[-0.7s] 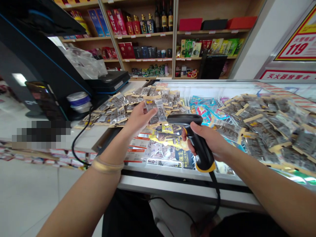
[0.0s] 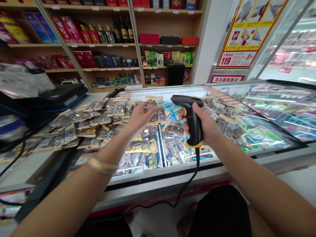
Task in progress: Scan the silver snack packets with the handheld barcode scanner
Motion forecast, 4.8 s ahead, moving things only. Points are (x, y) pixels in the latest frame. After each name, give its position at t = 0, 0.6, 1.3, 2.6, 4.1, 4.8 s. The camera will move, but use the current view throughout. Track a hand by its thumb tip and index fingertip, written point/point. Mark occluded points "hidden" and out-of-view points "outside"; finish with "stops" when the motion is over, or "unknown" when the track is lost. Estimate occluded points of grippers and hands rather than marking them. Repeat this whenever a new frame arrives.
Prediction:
black and yellow barcode scanner: (192, 117) (228, 114) (146, 123) (147, 129) (193, 112) (235, 114)
silver snack packet: (156, 110) (195, 106) hidden hidden hidden hidden
silver snack packet: hidden hidden (113, 109) (121, 108) (157, 104) (195, 104)
left hand: (159, 107)/(157, 106) (192, 107)/(190, 102) (101, 109)/(102, 105) (119, 113)/(119, 116) (158, 110)/(152, 103) (198, 100)/(193, 100)
right hand: (191, 101)/(183, 116) (232, 100)/(221, 110) (140, 107)/(138, 121) (139, 116)/(143, 128) (191, 97)/(185, 112) (238, 99)/(226, 111)

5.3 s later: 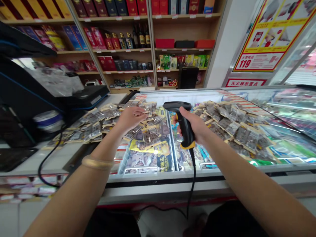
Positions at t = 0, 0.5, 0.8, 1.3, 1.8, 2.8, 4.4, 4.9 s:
black and yellow barcode scanner: (183, 121) (175, 133) (177, 133) (176, 140) (176, 141) (266, 122) (166, 130) (164, 133)
silver snack packet: (151, 134) (154, 133) (151, 133) (141, 125) (143, 125) hidden hidden hidden
left hand: (149, 116)/(146, 114) (154, 144)/(150, 129) (155, 134)/(150, 125) (146, 117)/(138, 113) (145, 117)/(138, 113) unknown
right hand: (178, 105)/(176, 120) (169, 119)/(168, 132) (172, 119)/(170, 131) (168, 130)/(169, 143) (167, 131)/(168, 142) (270, 106)/(254, 119) (160, 116)/(158, 129) (157, 121)/(158, 133)

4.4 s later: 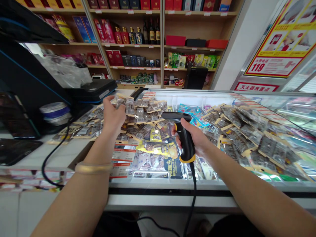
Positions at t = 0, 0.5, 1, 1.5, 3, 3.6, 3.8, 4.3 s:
black and yellow barcode scanner: (183, 133) (183, 136) (183, 137) (243, 121) (213, 115) (186, 131) (186, 131) (186, 134)
silver snack packet: hidden (147, 111) (148, 111) (188, 107) hidden hidden hidden hidden
silver snack packet: hidden hidden hidden hidden hidden (135, 118) (133, 120) (140, 111)
right hand: (178, 117)/(174, 131) (178, 122)/(175, 135) (174, 121)/(174, 135) (249, 102)/(228, 119) (218, 96)/(205, 111) (182, 114)/(179, 128) (182, 115)/(178, 129) (182, 118)/(176, 132)

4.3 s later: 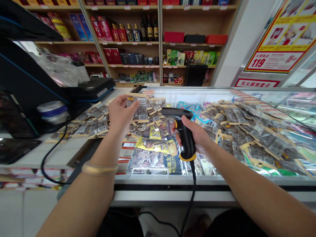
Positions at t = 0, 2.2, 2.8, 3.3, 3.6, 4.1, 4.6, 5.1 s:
black and yellow barcode scanner: (184, 130) (274, 128) (194, 113) (179, 127) (179, 127) (184, 127) (204, 138) (203, 138)
silver snack packet: (137, 109) (213, 113) hidden hidden hidden hidden hidden hidden
silver snack packet: hidden hidden hidden (142, 104) (142, 104) (149, 102) (169, 113) (169, 115)
left hand: (138, 101)/(132, 96) (205, 114)/(203, 108) (138, 100)/(136, 95) (148, 110)/(146, 102) (147, 112)/(134, 97) (152, 108)/(151, 108) (169, 118)/(171, 118) (169, 121)/(173, 116)
right hand: (180, 114)/(174, 128) (284, 110)/(259, 124) (193, 93)/(184, 111) (173, 113)/(171, 125) (175, 112)/(172, 125) (179, 112)/(175, 126) (199, 126)/(195, 139) (197, 126)/(194, 138)

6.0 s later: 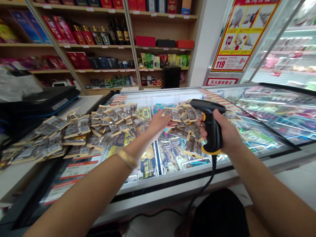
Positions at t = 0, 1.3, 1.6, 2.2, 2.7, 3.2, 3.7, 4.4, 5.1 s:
black and yellow barcode scanner: (211, 122) (148, 125) (150, 131) (150, 132) (150, 135) (168, 119) (240, 119) (200, 119) (157, 141)
silver snack packet: hidden (122, 114) (122, 115) (122, 120) (123, 120) (138, 116) (196, 109) hidden hidden
left hand: (171, 116)/(165, 111) (126, 118)/(114, 108) (122, 121)/(113, 105) (124, 112)/(124, 112) (125, 112)/(126, 113) (136, 108)/(135, 110) (197, 104)/(190, 99) (151, 111)/(148, 103) (127, 137)/(122, 117)
right hand: (214, 109)/(202, 120) (140, 110)/(141, 124) (143, 117)/(145, 130) (138, 121)/(147, 134) (137, 126)/(148, 138) (160, 101)/(160, 118) (242, 102)/(229, 115) (199, 104)/(191, 118) (149, 129)/(150, 141)

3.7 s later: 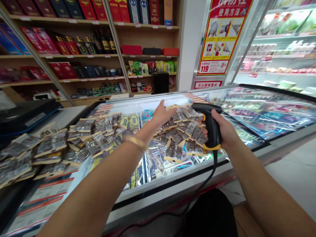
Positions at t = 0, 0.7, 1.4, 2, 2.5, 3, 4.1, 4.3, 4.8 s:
black and yellow barcode scanner: (211, 123) (174, 127) (135, 151) (134, 153) (134, 155) (137, 148) (220, 130) (217, 126) (139, 135)
left hand: (177, 111)/(171, 106) (132, 120)/(130, 112) (109, 149)/(104, 129) (104, 133)/(103, 131) (106, 133)/(106, 131) (110, 132)/(110, 131) (197, 129)/(196, 119) (183, 124)/(183, 115) (100, 138)/(99, 131)
right hand: (210, 108)/(203, 120) (170, 113)/(166, 126) (126, 140)/(130, 152) (125, 142)/(130, 154) (124, 144)/(130, 157) (130, 135)/(133, 149) (224, 117)/(213, 126) (222, 112)/(210, 123) (133, 118)/(132, 133)

